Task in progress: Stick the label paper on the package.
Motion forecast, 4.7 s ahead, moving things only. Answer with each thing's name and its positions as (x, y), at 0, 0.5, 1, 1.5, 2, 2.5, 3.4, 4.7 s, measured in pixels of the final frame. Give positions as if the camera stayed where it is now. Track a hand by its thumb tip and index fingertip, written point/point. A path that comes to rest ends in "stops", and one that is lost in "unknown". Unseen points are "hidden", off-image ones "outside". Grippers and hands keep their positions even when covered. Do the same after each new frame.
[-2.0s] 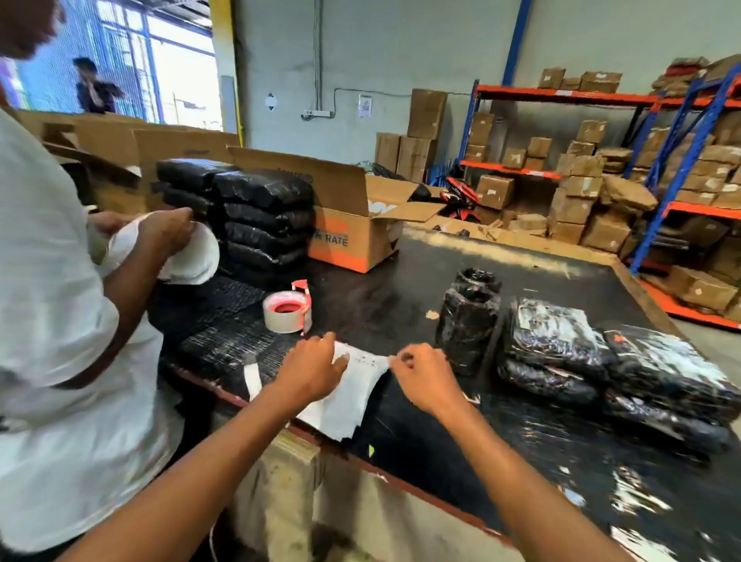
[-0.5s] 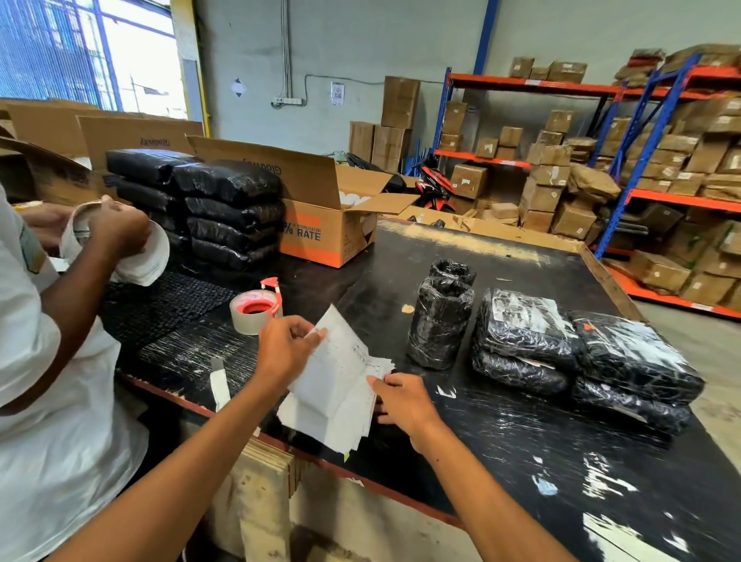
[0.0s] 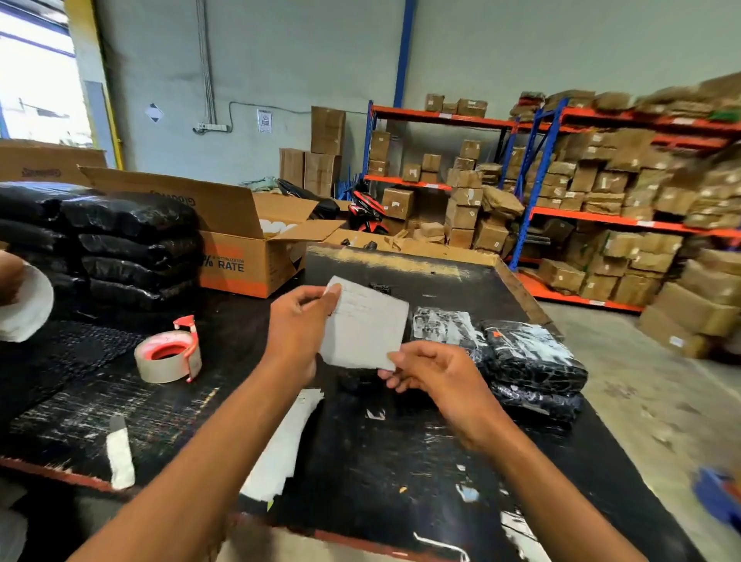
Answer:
white shipping label: (364, 326) (416, 315) (405, 314) (460, 399) (427, 345) (374, 330) (404, 304) (454, 316)
white label backing sheet: hidden hidden hidden hidden (472, 316) (500, 318) (330, 453) hidden
left hand: (338, 285)/(339, 292) (389, 277)/(389, 282) (380, 275)/(379, 283) (445, 316)/(444, 332) (390, 316)/(389, 340) (319, 322)/(321, 344) (354, 305)/(364, 308) (442, 300)/(434, 290)
right hand: (393, 356)/(384, 364) (458, 355)/(446, 360) (440, 354)/(431, 356) (453, 339)/(441, 339) (470, 326)/(469, 331) (567, 291)/(567, 297) (354, 422)/(351, 427) (469, 311)/(472, 317)

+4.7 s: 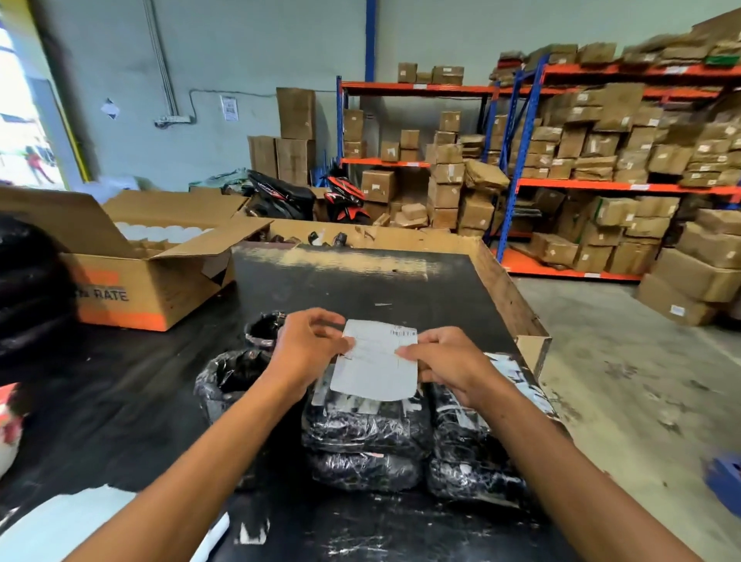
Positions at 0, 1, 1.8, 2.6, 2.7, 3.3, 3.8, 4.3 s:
white shipping label: (375, 360) (370, 375) (376, 377) (375, 370) (374, 366) outside outside outside
flat black wrapped package: (368, 400) (368, 400) (368, 400) (374, 386) (374, 381) outside outside outside
left hand: (355, 340)/(345, 325) (358, 378)/(345, 362) (348, 385)/(337, 359) (347, 351)/(324, 357) (337, 346)/(319, 352) outside outside outside
right hand: (396, 353)/(404, 357) (378, 395)/(379, 357) (384, 417)/(372, 366) (393, 374)/(394, 352) (400, 365)/(404, 338) outside/(418, 512) outside outside

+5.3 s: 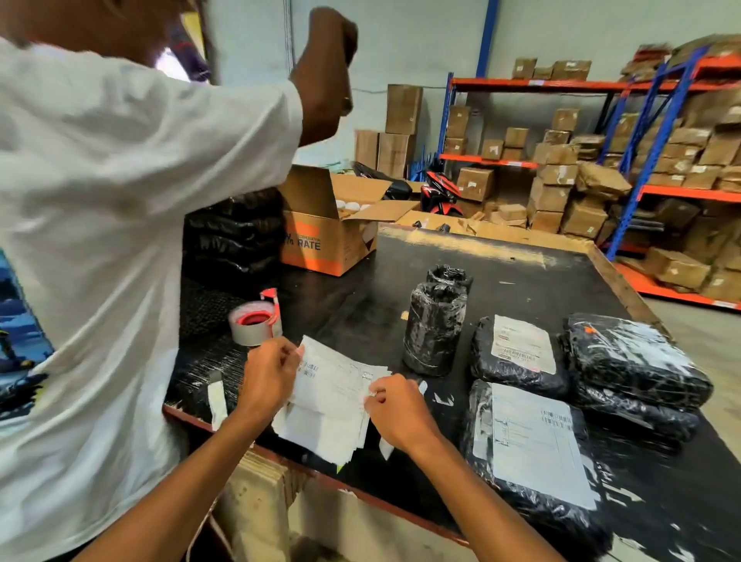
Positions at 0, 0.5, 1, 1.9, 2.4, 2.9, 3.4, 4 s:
white shipping label: (332, 385) (326, 376) (309, 325) (348, 322) (354, 346) (417, 354) (430, 355) (429, 384)
white shipping label: hidden hidden (345, 385) (326, 381) (332, 408) (330, 397) stops
left hand: (300, 343)/(298, 357) (299, 332)/(295, 362) (271, 296)/(284, 318) (309, 293)/(324, 303) (320, 315)/(332, 326) (376, 316)/(388, 330) (394, 316)/(396, 331) (391, 332)/(393, 354)
right hand: (376, 397)/(388, 405) (360, 376)/(371, 403) (373, 383)/(371, 391) (352, 371)/(349, 376) (362, 389)/(364, 404) (446, 396)/(439, 398) (451, 388)/(449, 387) (439, 356)/(434, 359)

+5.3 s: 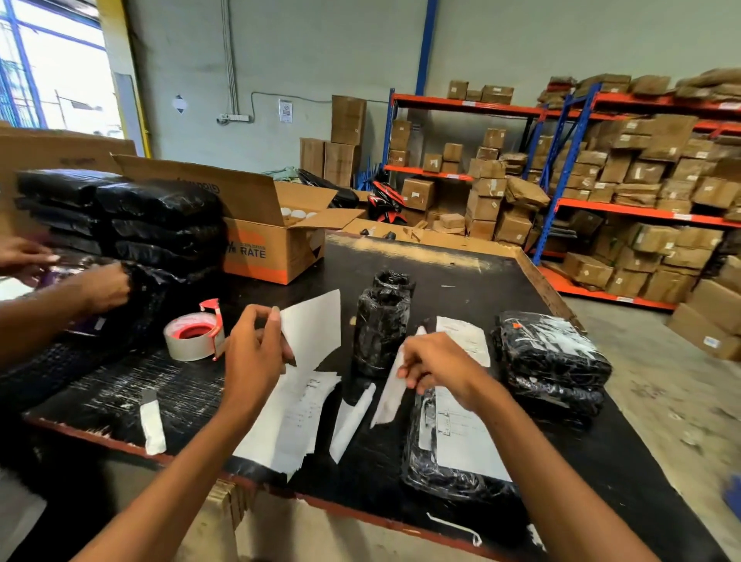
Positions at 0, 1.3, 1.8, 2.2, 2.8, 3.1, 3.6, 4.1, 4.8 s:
white shipping label: (310, 330) (546, 300) (533, 321) (527, 335) (530, 330) (526, 321) (527, 301) (537, 316) (528, 340)
left hand: (277, 308)/(284, 322) (553, 265)/(548, 287) (540, 316)/(534, 320) (536, 324)/(538, 326) (537, 325)/(539, 323) (535, 309)/(539, 309) (566, 266)/(574, 266) (547, 300)/(545, 308) (536, 325)/(530, 323)
right hand: (408, 356)/(406, 367) (589, 299)/(579, 288) (579, 320)/(580, 305) (571, 333)/(572, 316) (575, 333)/(574, 317) (583, 322)/(586, 303) (574, 284)/(566, 271) (577, 305)/(576, 303) (569, 332)/(571, 337)

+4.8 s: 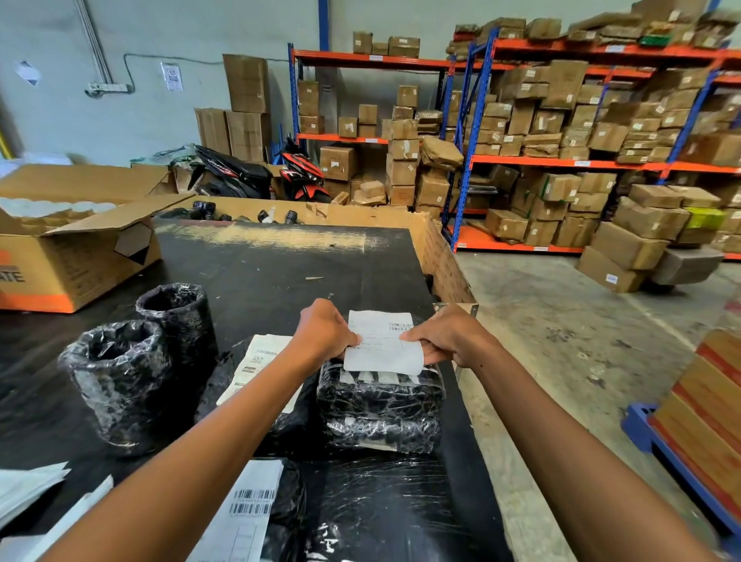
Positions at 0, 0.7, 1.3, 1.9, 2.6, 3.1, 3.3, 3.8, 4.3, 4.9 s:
white shipping label: (383, 342) (382, 349) (380, 351) (394, 367) outside outside stops
white shipping label: (23, 489) (23, 489) (23, 489) (23, 489) (23, 489) (23, 489) (23, 489) (25, 528) (31, 429) (118, 364)
flat black wrapped package: (380, 377) (380, 377) (380, 377) (390, 387) outside outside stops
left hand: (361, 337)/(350, 337) (355, 355)/(336, 343) (354, 348)/(335, 323) (361, 361)/(337, 322) outside (106, 467)/(106, 466) outside outside outside outside
right hand: (403, 340)/(408, 344) (408, 371)/(426, 365) (375, 317)/(388, 305) (405, 380)/(428, 330) outside/(436, 522) (114, 469)/(130, 449) outside outside outside outside

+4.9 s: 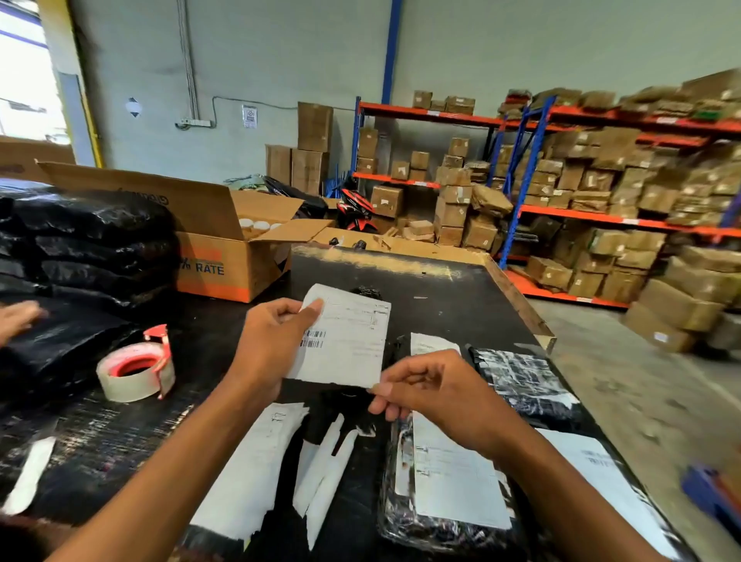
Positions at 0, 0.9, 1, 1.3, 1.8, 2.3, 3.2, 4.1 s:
white shipping label: (340, 337) (359, 390) (338, 346) (318, 328) (318, 323) (345, 320) (459, 313) (420, 363)
white label backing sheet: hidden (350, 345) (374, 332) (455, 281) (379, 370) (348, 480) (354, 456) (354, 456)
left hand: (320, 300)/(322, 316) (322, 333)/(324, 351) (297, 334)/(301, 355) (267, 333)/(266, 357) (273, 293)/(274, 299) (285, 318)/(296, 310) (443, 267)/(442, 250) (416, 350)/(414, 353)
right hand: (376, 387)/(369, 395) (369, 348)/(363, 359) (392, 326)/(386, 336) (508, 243)/(515, 250) (391, 338)/(384, 358) (346, 438)/(364, 442) (492, 296)/(492, 289) (456, 354)/(455, 356)

